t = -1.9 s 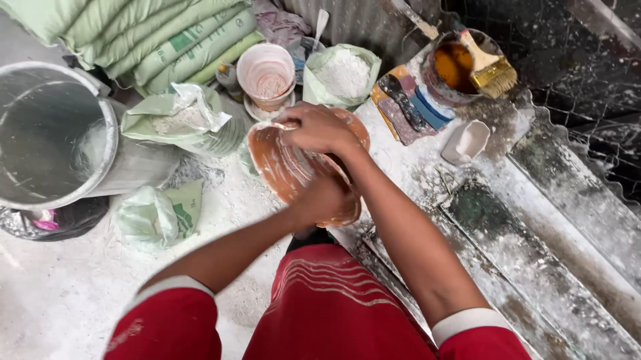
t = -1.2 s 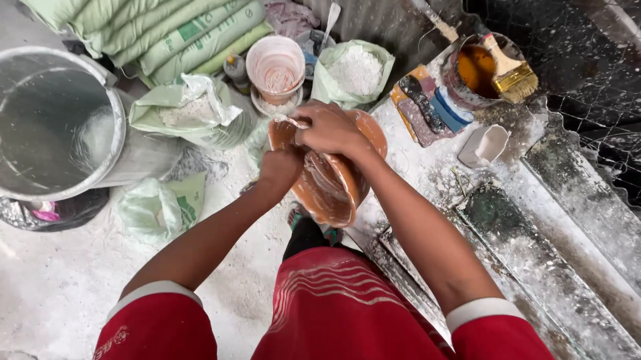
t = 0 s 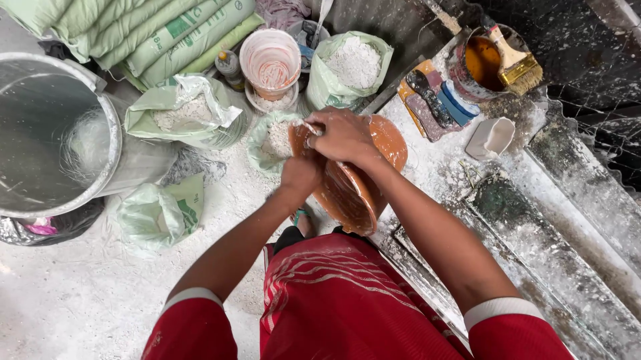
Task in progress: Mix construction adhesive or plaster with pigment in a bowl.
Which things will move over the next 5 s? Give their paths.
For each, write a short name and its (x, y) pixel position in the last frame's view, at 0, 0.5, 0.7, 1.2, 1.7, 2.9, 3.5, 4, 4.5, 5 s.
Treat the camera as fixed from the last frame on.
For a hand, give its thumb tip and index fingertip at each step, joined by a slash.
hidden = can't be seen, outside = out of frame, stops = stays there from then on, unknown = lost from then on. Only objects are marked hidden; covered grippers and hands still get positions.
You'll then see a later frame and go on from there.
orange plastic bowl: (347, 172) (349, 173) (352, 173) (378, 176) (394, 173) (402, 171) (432, 186) (404, 155) (403, 171) (401, 166)
purple-handled metal scraper: hidden (323, 243) (338, 247) (354, 245) (370, 242) (443, 203) (407, 220) (412, 206) (365, 234) (383, 243)
left hand: (324, 176)/(320, 173) (347, 210)/(347, 204) (370, 213)/(362, 218) (394, 208)/(381, 216) (392, 222)/(385, 223) (433, 165)/(439, 178) (433, 212)/(422, 213) (426, 185)/(418, 186) (417, 206)/(406, 210) (418, 208)/(407, 215)
right hand: (315, 142)/(308, 120) (325, 146)/(317, 124) (344, 146)/(329, 126) (393, 148)/(384, 121) (424, 148)/(421, 122) (455, 154)/(451, 132) (480, 157)/(475, 144) (457, 146)/(479, 120) (459, 150)/(447, 131) (454, 154)/(445, 133)

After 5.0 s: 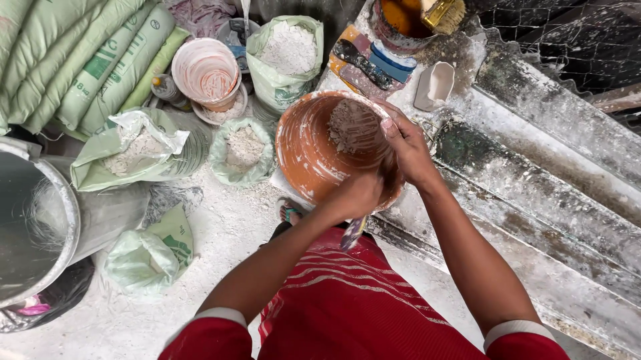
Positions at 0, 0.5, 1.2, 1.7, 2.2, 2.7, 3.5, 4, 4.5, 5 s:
orange plastic bowl: (342, 150) (345, 151) (345, 157) (355, 154) (350, 152) (345, 151) (334, 152) (338, 145) (335, 147) (338, 142)
purple-handled metal scraper: (357, 226) (377, 221) (395, 203) (389, 171) (370, 189) (367, 179) (376, 186) (340, 161) hidden hidden
left hand: (379, 182)/(372, 192) (381, 195)/(376, 200) (380, 166)/(378, 173) (391, 149)/(394, 150) (380, 144)/(383, 151) (371, 120)/(378, 121) (361, 161)/(361, 162) (338, 174)/(338, 175) (350, 164)/(348, 166) (350, 163)/(349, 163)
right hand: (385, 123)/(374, 104) (399, 128)/(389, 107) (392, 134)/(375, 118) (404, 126)/(384, 109) (386, 121)/(365, 108) (360, 113)/(342, 102) (339, 112)/(326, 100) (344, 100)/(333, 89) (340, 100)/(329, 90) (339, 96)/(327, 83)

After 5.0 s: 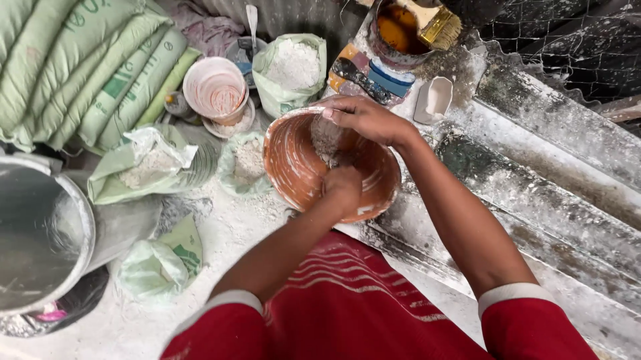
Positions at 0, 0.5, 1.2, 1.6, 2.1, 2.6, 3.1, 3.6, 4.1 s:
orange plastic bowl: (332, 162) (329, 168) (325, 173) (325, 178) (318, 167) (313, 164) (319, 154) (316, 158) (338, 147)
purple-handled metal scraper: hidden hidden hidden hidden hidden hidden hidden (283, 122) (290, 159)
left hand: (350, 180)/(349, 180) (352, 178)/(349, 180) (337, 166)/(335, 170) (342, 147)/(341, 142) (331, 162)/(333, 154) (326, 178)/(328, 175) (284, 166)/(281, 168) (280, 140)/(281, 136) (280, 173)/(279, 173)
right hand: (330, 118)/(320, 106) (325, 120)/(313, 113) (324, 127)/(310, 117) (320, 138)/(308, 126) (319, 121)/(312, 110) (311, 114)/(308, 104) (326, 100)/(329, 90) (316, 109)/(314, 99) (375, 116)/(373, 99)

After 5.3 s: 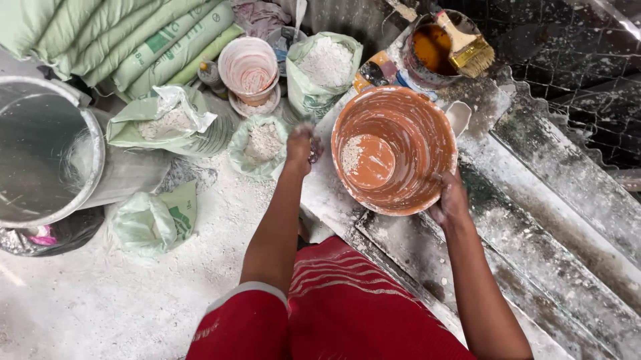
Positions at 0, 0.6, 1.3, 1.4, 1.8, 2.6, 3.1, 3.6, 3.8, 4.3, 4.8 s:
orange plastic bowl: (394, 150) (365, 139) (332, 161) (330, 159) (330, 160) (330, 161) (323, 163) (316, 162) (316, 159) (305, 151) (310, 148)
purple-handled metal scraper: (311, 150) (280, 121) (362, 184) (360, 207) (345, 203) (338, 226) (368, 183) (328, 201) (363, 194) (292, 133) hidden
left hand: (307, 127)/(310, 125) (287, 138)/(283, 141) (357, 159)/(356, 156) (360, 161)/(358, 161) (358, 174)/(358, 171) (351, 195)/(350, 196) (362, 137)/(366, 138) (367, 143)/(370, 144) (358, 153)/(359, 149) (284, 155)/(286, 148) (296, 172)/(289, 176)
right hand: (435, 174)/(437, 149) (406, 162)/(411, 147) (357, 142)/(347, 120) (351, 144)/(343, 121) (364, 133)/(353, 117) (357, 133)/(347, 119) (345, 131)/(334, 119) (319, 132)/(308, 119) (322, 126)/(313, 114) (313, 103)/(316, 99) (323, 97)/(327, 93)

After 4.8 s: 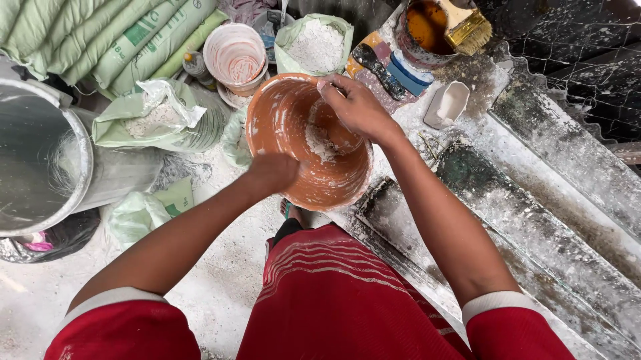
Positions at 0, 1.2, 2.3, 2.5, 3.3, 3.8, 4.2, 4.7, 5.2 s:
orange plastic bowl: (309, 141) (302, 93) (213, 50) (220, 51) (350, 60) (415, 113) (504, 165) (469, 176) (426, 160)
purple-handled metal scraper: hidden (298, 121) hidden hidden (329, 160) (304, 158) (383, 102) (419, 76) (426, 65)
left hand: (296, 166)/(288, 170) (298, 141)/(290, 112) (247, 91)/(246, 87) (260, 116)/(258, 112) (323, 185)/(315, 164) (305, 164)/(303, 151) (371, 119)/(369, 101) (405, 80)/(419, 73) (382, 79)/(397, 88)
right hand: (321, 86)/(324, 82) (355, 107)/(355, 55) (272, 69)/(256, 46) (285, 66)/(266, 44) (391, 112)/(418, 66) (451, 159)/(468, 133) (526, 209)/(539, 196) (512, 208)/(508, 199) (472, 190)/(462, 189)

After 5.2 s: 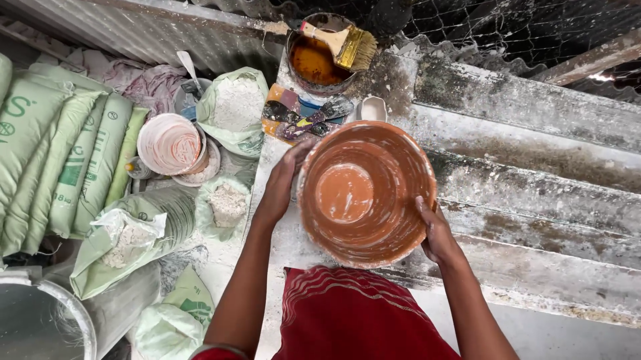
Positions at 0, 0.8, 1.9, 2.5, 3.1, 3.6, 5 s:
orange plastic bowl: (367, 193) (207, 201) (364, 204) (333, 216) (338, 202) (287, 200) (273, 204)
wide wooden-handled paintbrush: (344, 44) (344, 44) (339, 55) (321, 59) (306, 30) (195, 188) (275, 223)
left hand: (285, 152)/(306, 143) (218, 260)/(162, 238) (339, 46)/(326, 48) (322, 68)/(326, 50) (322, 50)/(323, 33) (206, 177)/(197, 154) (285, 224)/(282, 213)
right hand: (422, 199)/(416, 191) (277, 155)/(257, 166) (413, 222)/(410, 198) (384, 219)/(378, 208) (390, 215)/(387, 207) (338, 206)/(330, 175) (321, 220)/(314, 168)

